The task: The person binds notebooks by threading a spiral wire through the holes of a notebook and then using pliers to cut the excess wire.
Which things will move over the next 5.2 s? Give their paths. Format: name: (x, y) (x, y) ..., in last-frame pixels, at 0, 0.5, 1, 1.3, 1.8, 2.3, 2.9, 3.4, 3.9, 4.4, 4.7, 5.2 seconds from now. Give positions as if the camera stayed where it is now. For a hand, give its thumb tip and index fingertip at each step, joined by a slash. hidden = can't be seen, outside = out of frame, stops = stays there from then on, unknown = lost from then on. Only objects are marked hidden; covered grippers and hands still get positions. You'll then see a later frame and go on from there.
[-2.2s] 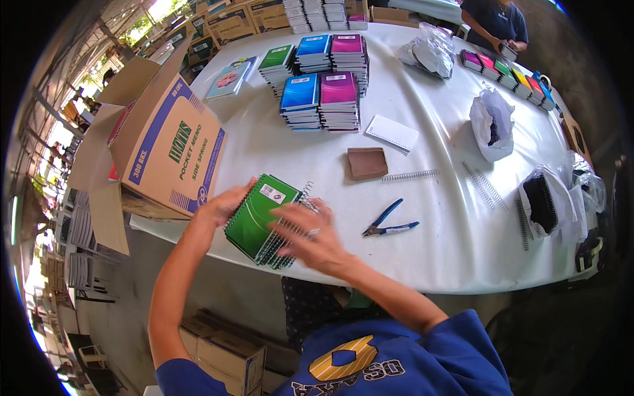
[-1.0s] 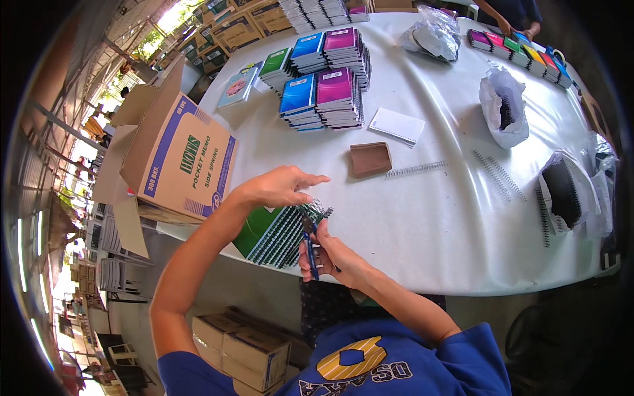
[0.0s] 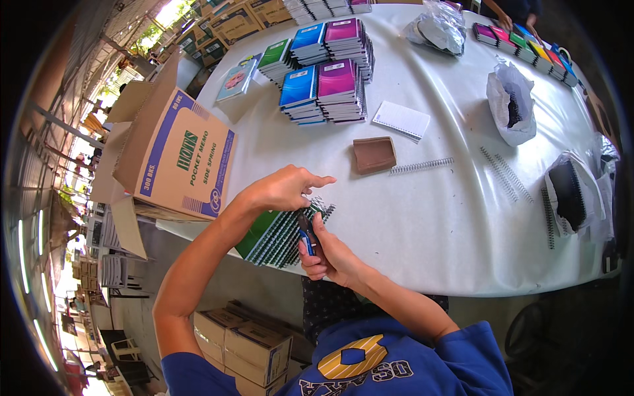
blue-handled pliers: (308, 236) (310, 236) (318, 234) (321, 239) (322, 237) (318, 239) (320, 244) (322, 241) stops
left hand: (304, 202)/(335, 177) (303, 205)/(334, 182) (312, 206)/(339, 184) (313, 206)/(338, 187) (312, 205)/(337, 186) (310, 204)/(338, 187) (314, 207)/(333, 198) (314, 213)/(331, 206) (312, 213)/(330, 207) (317, 217)/(329, 209) (314, 214)/(330, 207) (314, 213)/(330, 207)
right hand: (320, 215)/(304, 253) (324, 217)/(307, 253) (329, 216)/(313, 252) (334, 217)/(310, 251) (331, 215)/(313, 251) (331, 214)/(309, 249) (332, 220)/(312, 256) (332, 222)/(316, 257) (336, 225)/(316, 259) (334, 225)/(320, 260) (336, 223)/(317, 257) (333, 221)/(322, 256)

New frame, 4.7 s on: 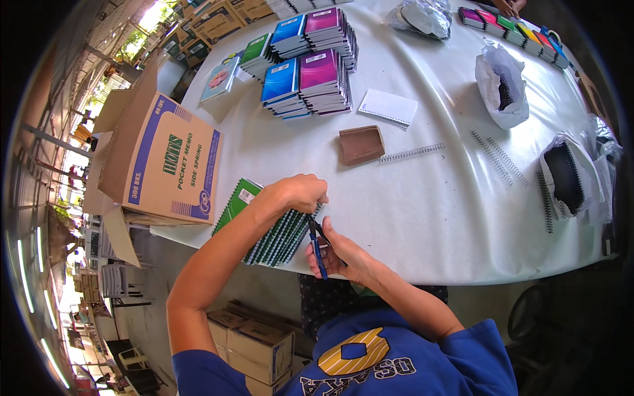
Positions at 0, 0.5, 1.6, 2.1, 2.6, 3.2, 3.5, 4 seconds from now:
right hand: (327, 217)/(310, 253) (323, 215)/(315, 251) (326, 216)/(312, 253) (329, 216)/(318, 253) (334, 212)/(318, 249) (332, 212)/(316, 249) (332, 209)/(317, 247) (332, 209)/(321, 246)

